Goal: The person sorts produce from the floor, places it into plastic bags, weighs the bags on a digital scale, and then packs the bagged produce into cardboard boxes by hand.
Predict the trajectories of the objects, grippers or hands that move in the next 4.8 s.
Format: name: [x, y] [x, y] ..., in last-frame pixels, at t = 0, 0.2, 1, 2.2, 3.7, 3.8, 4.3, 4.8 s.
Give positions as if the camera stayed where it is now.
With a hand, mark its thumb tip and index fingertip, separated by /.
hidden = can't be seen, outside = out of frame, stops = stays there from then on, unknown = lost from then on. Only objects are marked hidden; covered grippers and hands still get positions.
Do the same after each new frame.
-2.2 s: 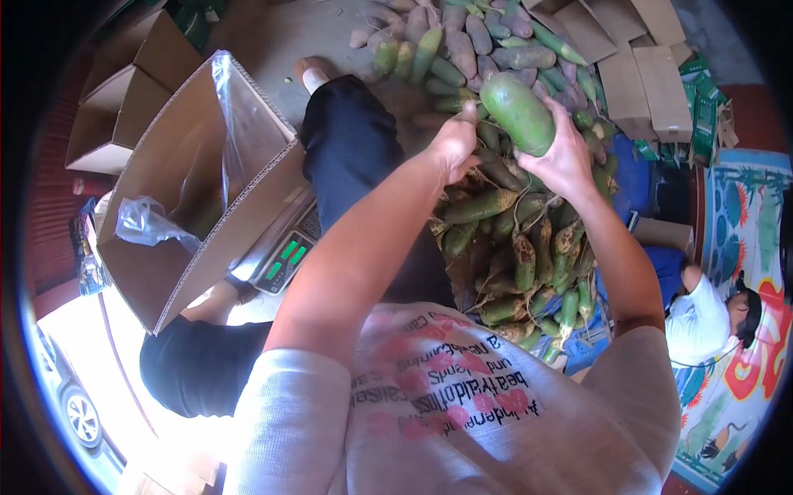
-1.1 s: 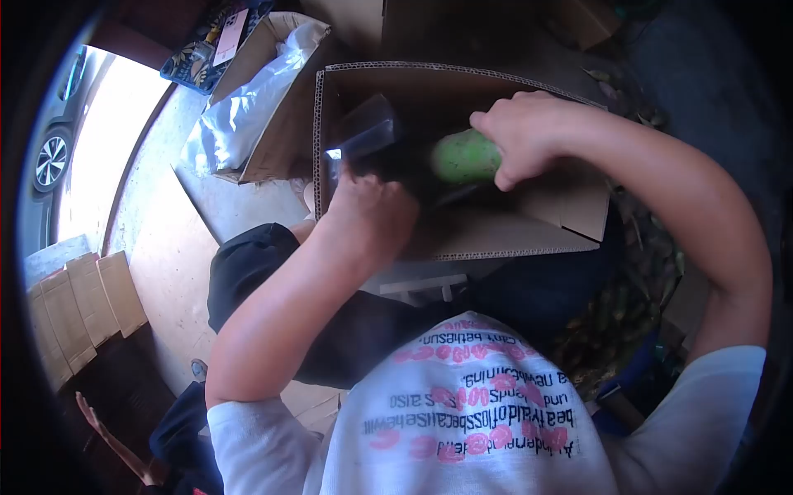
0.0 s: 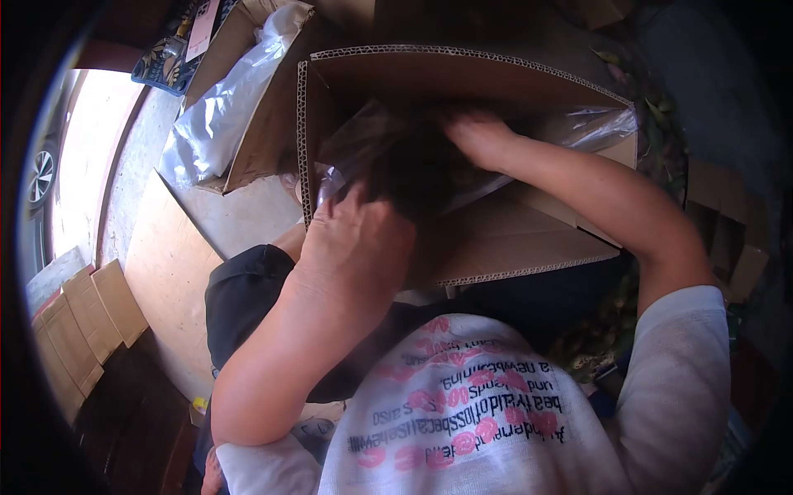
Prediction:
green radish: hidden hidden hidden hidden [548, 294] [563, 295] [616, 343] [610, 341]
clear plastic liner bag: [415, 158] [416, 157] [411, 151] [437, 154] [546, 208] stops
left hand: [377, 245]/[374, 246] [376, 240]/[375, 238] [382, 227]/[381, 209] [387, 207]/[383, 193] [516, 200]/[557, 178] [608, 212]/[638, 185] [652, 327]/[637, 306] [653, 329]/[643, 321]
right hand: [454, 135]/[429, 111] [446, 132]/[428, 115] [485, 162]/[482, 124] [507, 161]/[506, 138] [561, 317]/[570, 295] [571, 327]/[582, 305] [620, 365]/[619, 331] [606, 347]/[609, 324]

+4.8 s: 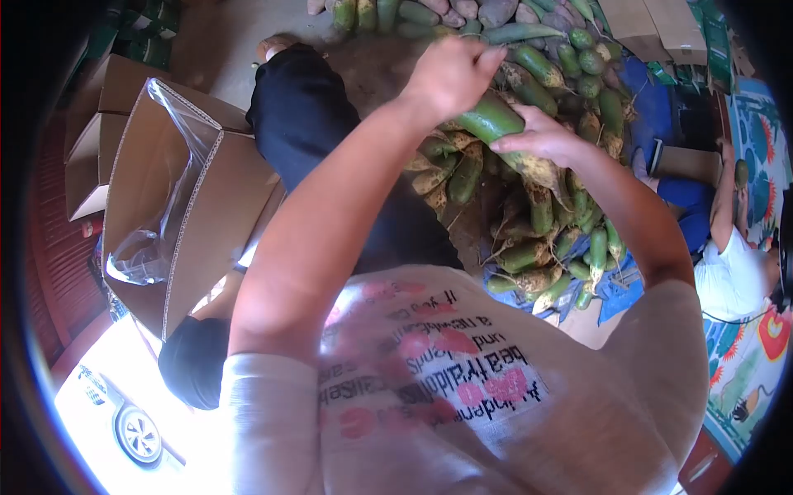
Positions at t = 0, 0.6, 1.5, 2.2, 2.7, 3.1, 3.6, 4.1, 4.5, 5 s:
green radish: [506, 134] [507, 126] [516, 98] outside [128, 196] [165, 215] [201, 218] hidden hidden hidden
clear plastic liner bag: [171, 198] [171, 198] [171, 198] [156, 212] [163, 239] [160, 255] [159, 254] [155, 249] [154, 253] [150, 259]
left hand: [499, 58]/[481, 69] [471, 48]/[476, 55] [454, 73]/[437, 47] [148, 212]/[148, 205] [177, 278]/[184, 276] [173, 297]/[178, 292] [168, 296]/[173, 288] [167, 299]/[175, 289] [167, 302]/[172, 288] [165, 303]/[166, 289]
right hand: [494, 149]/[492, 118] [530, 94]/[482, 124] [556, 113]/[509, 127] unknown

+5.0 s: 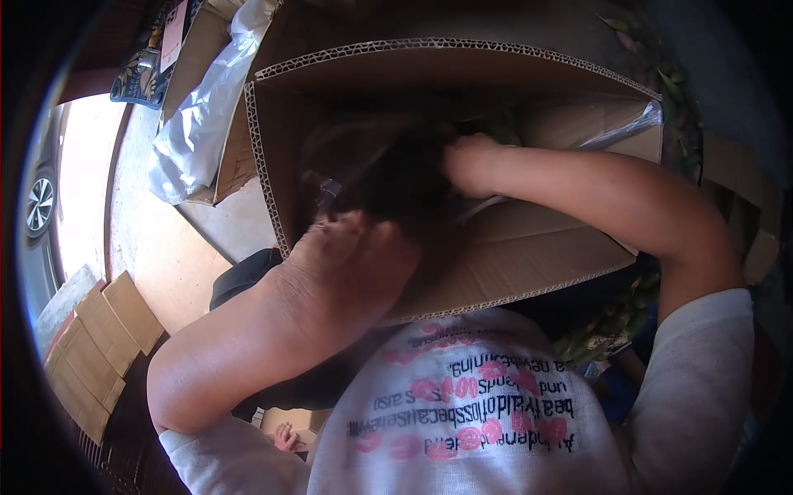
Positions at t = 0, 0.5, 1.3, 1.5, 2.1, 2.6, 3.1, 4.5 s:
thick green radish with pale tip: [555, 295] [555, 295] [555, 295] [555, 295] [555, 295] [555, 283] [561, 330] [644, 340]
clear plastic liner bag: [396, 171] [390, 168] [401, 157] [393, 159] [446, 136] [510, 169] [517, 175] [517, 175]
left hand: [374, 269]/[391, 249] [370, 268]/[384, 256] [371, 265]/[393, 243] [342, 265]/[361, 241] [440, 314]/[463, 270] [561, 360]/[585, 335] [640, 340]/[654, 333] [668, 324]/[658, 312]
right hand: [456, 197]/[450, 167] [372, 121]/[374, 110] [495, 152]/[475, 114] [762, 238]/[770, 202] [552, 317]/[554, 311] [538, 283]/[536, 293] [561, 333]/[558, 329] [654, 346]/[640, 321]

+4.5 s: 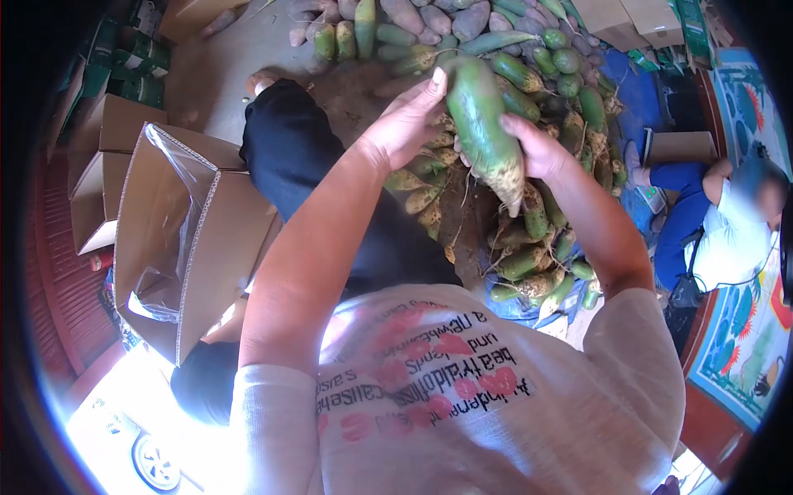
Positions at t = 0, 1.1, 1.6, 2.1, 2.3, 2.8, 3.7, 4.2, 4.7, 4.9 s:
thick green radish with pale tip: [484, 127] [431, 112] [447, 87] [441, 79] [466, 77] [478, 75] [427, 2] [97, 178] [181, 242] [184, 241]
clear plastic liner bag: [180, 235] [180, 235] [180, 235] [180, 235] [180, 235] [180, 235] [180, 235] [173, 256] [161, 284] [161, 287]
left hand: [449, 77]/[459, 83] [354, 52]/[412, 55] [378, 29]/[421, 24] [406, 66]/[411, 30] [445, 71]/[420, 31] [414, 95]/[393, 60] [200, 109]/[219, 91] [170, 289]/[164, 281] [169, 318]/[167, 311] [172, 318]/[171, 308]
right hand: [501, 113]/[462, 120] [500, 142]/[475, 109] [495, 112]/[452, 95] [487, 76]/[449, 73] [494, 69]/[441, 68] [502, 73]/[469, 63] [455, 2]/[406, 3] [88, 223]/[74, 181] [179, 249]/[177, 221] [184, 250]/[175, 231]

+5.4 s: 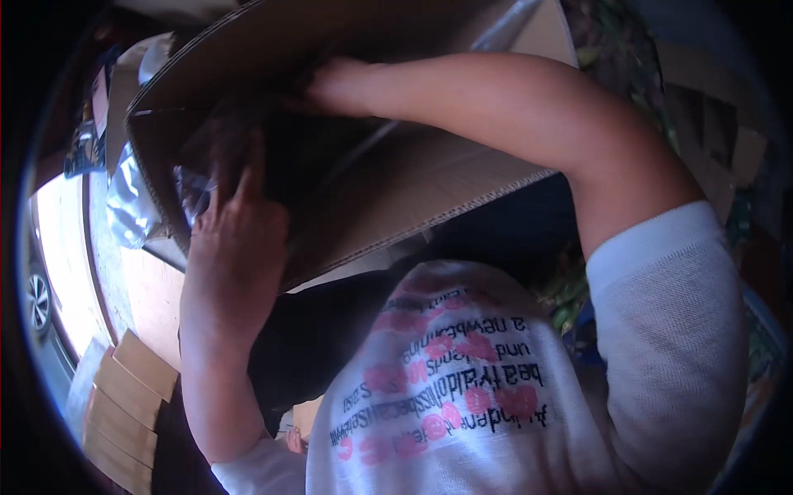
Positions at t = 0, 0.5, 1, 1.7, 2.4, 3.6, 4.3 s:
curved green radish: hidden [554, 160] [554, 160] [550, 150] [589, 184] [620, 222] [616, 236]
clear plastic liner bag: [273, 155] [310, 134] [354, 115] [383, 114] [561, 176] stops

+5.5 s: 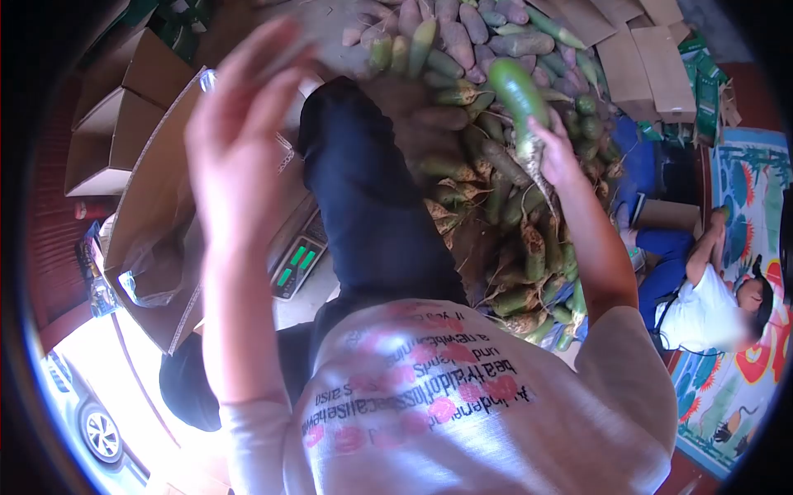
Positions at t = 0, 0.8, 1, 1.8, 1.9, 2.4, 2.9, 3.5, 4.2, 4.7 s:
curved green radish: [522, 109] [454, 174] [441, 191] [439, 191] [439, 191] [439, 191] hidden hidden hidden hidden
green radish with long root: hidden [543, 233] [543, 233] [538, 246] [535, 247] [509, 245] [478, 172] outside [142, 204] [191, 220]
clear plastic liner bag: [155, 266] [155, 266] [155, 266] [155, 266] [155, 266] [155, 266] [155, 266] [184, 226] [190, 254] [160, 259]
left hand: [292, 74]/[287, 31] [173, 232]/[153, 207] [177, 230]/[155, 199] [169, 243]/[140, 208] [170, 250]/[139, 214] [166, 255]/[142, 222] [127, 315]/[110, 290] [198, 267]/[203, 260] [206, 284]/[212, 282] [167, 293]/[172, 292]
right hand: [531, 120]/[531, 106] [467, 192]/[478, 163] [458, 208]/[459, 178] [520, 267]/[547, 267] [513, 269]/[539, 268] [490, 223]/[503, 204] [441, 202]/[443, 173] outside [208, 206]/[209, 201] [241, 184]/[247, 192]

